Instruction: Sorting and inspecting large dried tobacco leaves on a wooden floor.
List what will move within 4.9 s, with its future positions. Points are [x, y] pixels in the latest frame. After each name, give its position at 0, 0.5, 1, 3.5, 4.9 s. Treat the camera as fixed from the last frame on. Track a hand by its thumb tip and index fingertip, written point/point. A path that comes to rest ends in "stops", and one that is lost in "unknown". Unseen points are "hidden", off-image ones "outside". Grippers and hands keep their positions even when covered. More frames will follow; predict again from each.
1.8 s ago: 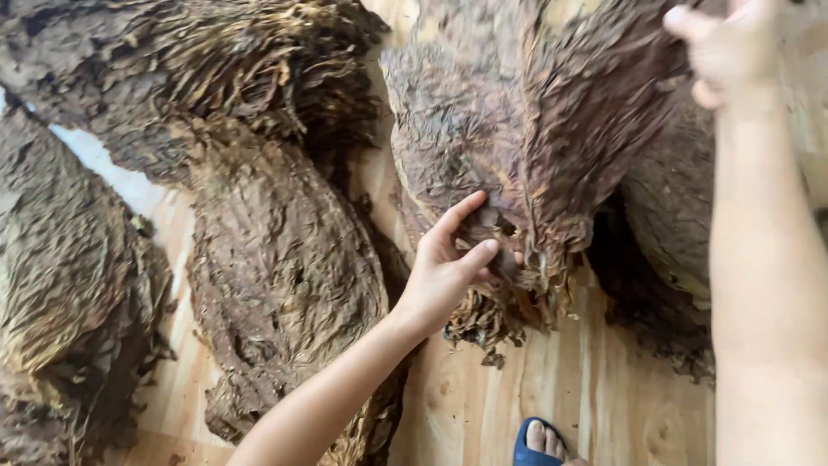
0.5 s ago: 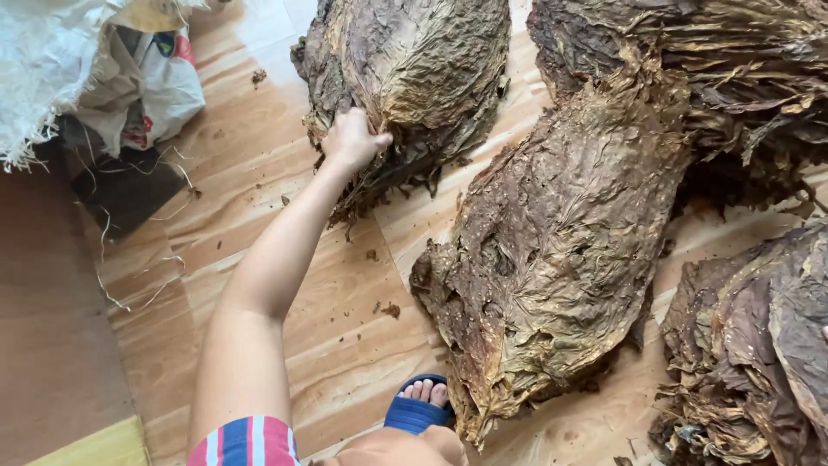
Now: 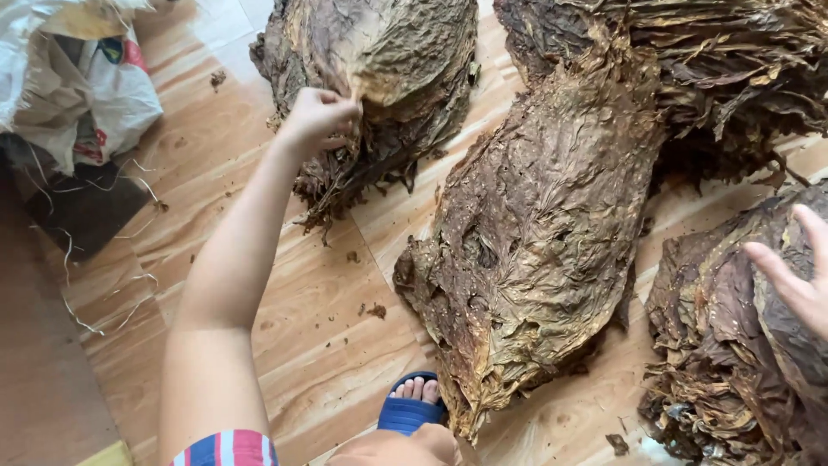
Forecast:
brown tobacco leaf with yellow base: [401, 39] [409, 51] [610, 277] outside hidden
tan tobacco leaf with small holes: hidden hidden [481, 60] [411, 55] outside
left hand: [356, 112]/[351, 120] [415, 164]/[395, 136] [596, 424]/[610, 405] [394, 132]/[391, 119] outside
right hand: [752, 249]/[801, 204] [513, 223]/[501, 213] [637, 200]/[664, 155] [696, 231]/[722, 209] outside

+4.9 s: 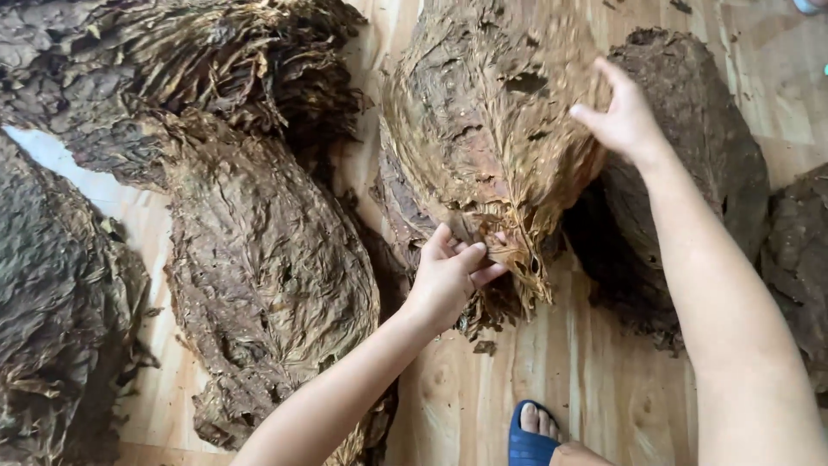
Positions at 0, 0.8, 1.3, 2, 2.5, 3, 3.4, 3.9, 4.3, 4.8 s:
tan tobacco leaf with small holes: [498, 110] [442, 145] [442, 145] [442, 145] [442, 145] [442, 145] hidden hidden hidden hidden
broad gray-brown tobacco leaf: [52, 259] [52, 259] [42, 277] [10, 267] [17, 310] [245, 304] [442, 163] [494, 126] [491, 103] [491, 103]
reddish-tan tobacco leaf: hidden hidden hidden hidden hidden hidden [116, 291] [116, 291] [116, 291] [85, 322]
left hand: [478, 246]/[475, 227] [52, 439]/[39, 428] [38, 393]/[15, 397] outside [15, 394]/[33, 365] [232, 406]/[282, 380] [334, 285]/[350, 266] [423, 206]/[403, 171] [408, 239]/[414, 212] [275, 289]/[286, 293]

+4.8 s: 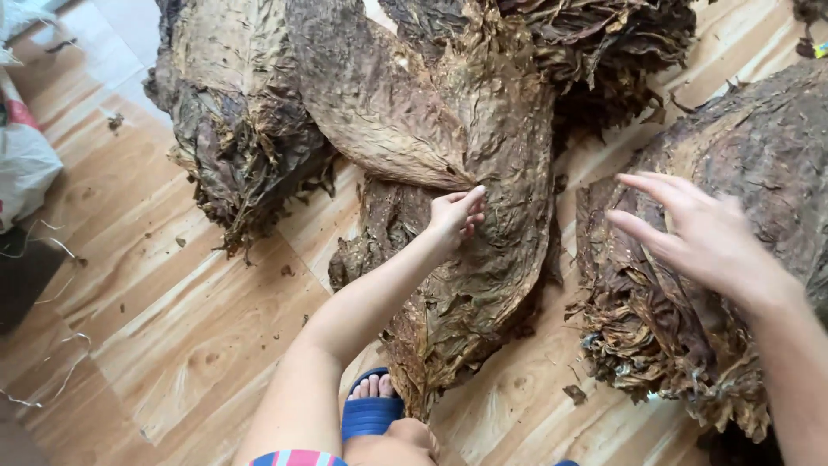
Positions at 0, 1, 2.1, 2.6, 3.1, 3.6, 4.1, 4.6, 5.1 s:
reddish-tan tobacco leaf: [382, 104] outside [699, 198] stops
wrinkled golden-tan tobacco leaf: [233, 52] [233, 52] [233, 52] [275, 60] [270, 30] [353, 147] [498, 187] outside outside
left hand: [480, 189]/[480, 198] [740, 351]/[747, 336] [325, 178]/[318, 168] [292, 140]/[270, 125] [282, 84]/[289, 78] [402, 240]/[379, 227] [468, 281]/[487, 290] [789, 239]/[782, 266] [823, 182]/outside
right hand: [615, 220]/[623, 177] outside unknown

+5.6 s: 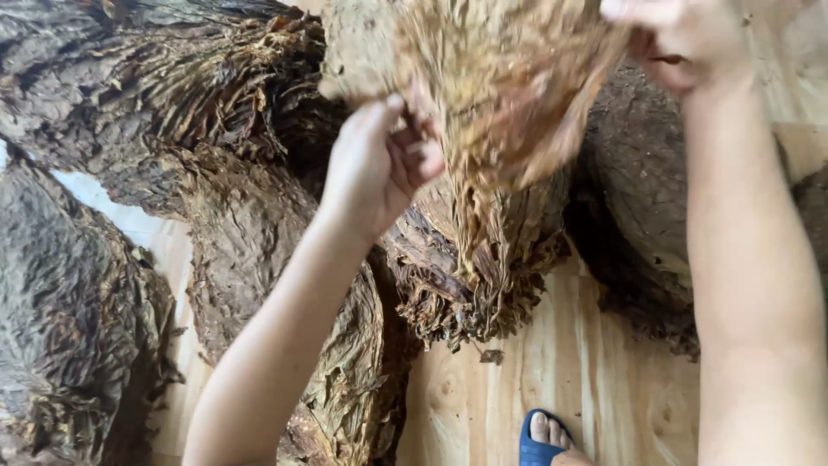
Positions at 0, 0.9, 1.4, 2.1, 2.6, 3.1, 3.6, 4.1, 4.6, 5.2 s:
wrinkled golden-tan tobacco leaf: [485, 78] [347, 215] stops
narrow dark tobacco leaf: [58, 278] [58, 278] [39, 322] [19, 321] [231, 339] [271, 318] [246, 325] stops
dark purplish-gray tobacco leaf: hidden hidden hidden hidden outside outside outside outside outside [277, 348]
left hand: [392, 103]/[409, 109] [227, 303]/[222, 287] [97, 384]/[79, 395] [49, 376]/[43, 381] [263, 422]/[266, 412] [316, 435]/[294, 421] [116, 417]/[114, 415] outside/[16, 364] [83, 444]/[82, 400] outside/[400, 453]
right hand: [591, 20]/outside [449, 188]/[444, 145] unknown

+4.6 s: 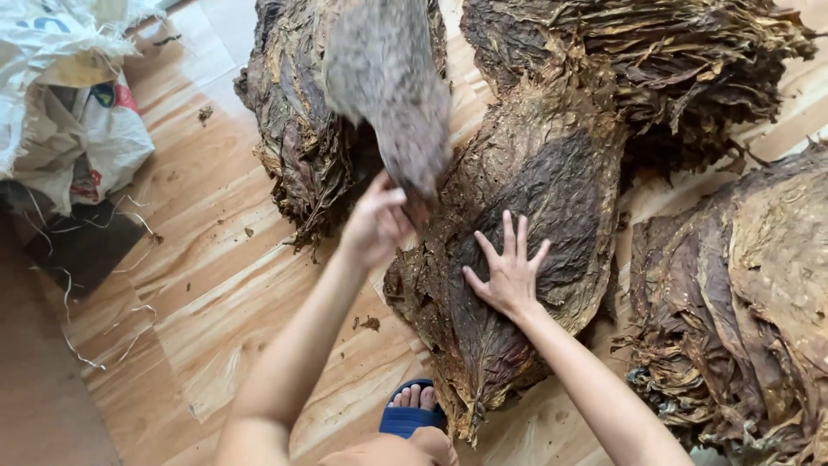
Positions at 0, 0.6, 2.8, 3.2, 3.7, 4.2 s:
dark purplish-gray tobacco leaf: [391, 91] [661, 310] hidden hidden outside hidden
reddish-gray tobacco leaf with many holes: hidden [418, 53] [356, 49] [387, 93] [525, 222] outside
left hand: [405, 194]/[411, 159] outside [332, 74]/[335, 69] [409, 193]/[395, 159] [526, 374]/[545, 352] outside
right hand: [465, 268]/[477, 230] [673, 225]/[639, 182] [770, 218]/[765, 259] [523, 184]/[492, 191] [602, 191]/[584, 160] outside

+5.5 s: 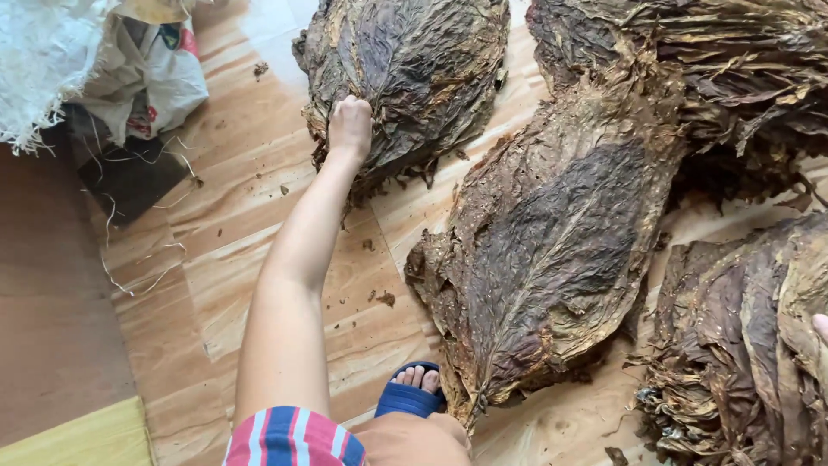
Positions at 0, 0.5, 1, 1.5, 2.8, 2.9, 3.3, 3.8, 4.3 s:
wrinkled dark brown tobacco leaf: [414, 58] [407, 36] [416, 45] [422, 92] [557, 204] [536, 210] [541, 200] stops
torn yellowish tobacco leaf: hidden hidden hidden [422, 48] [422, 48] [422, 48] [395, 46] [441, 67] [625, 221]
left hand: [371, 119]/[365, 111] [355, 41]/[362, 51] [379, 114]/[348, 105] [444, 214]/[424, 210] [493, 314]/[478, 288] [486, 289]/[474, 277] [382, 100]/[367, 92] [438, 151]/[436, 153] [489, 422]/[482, 399]

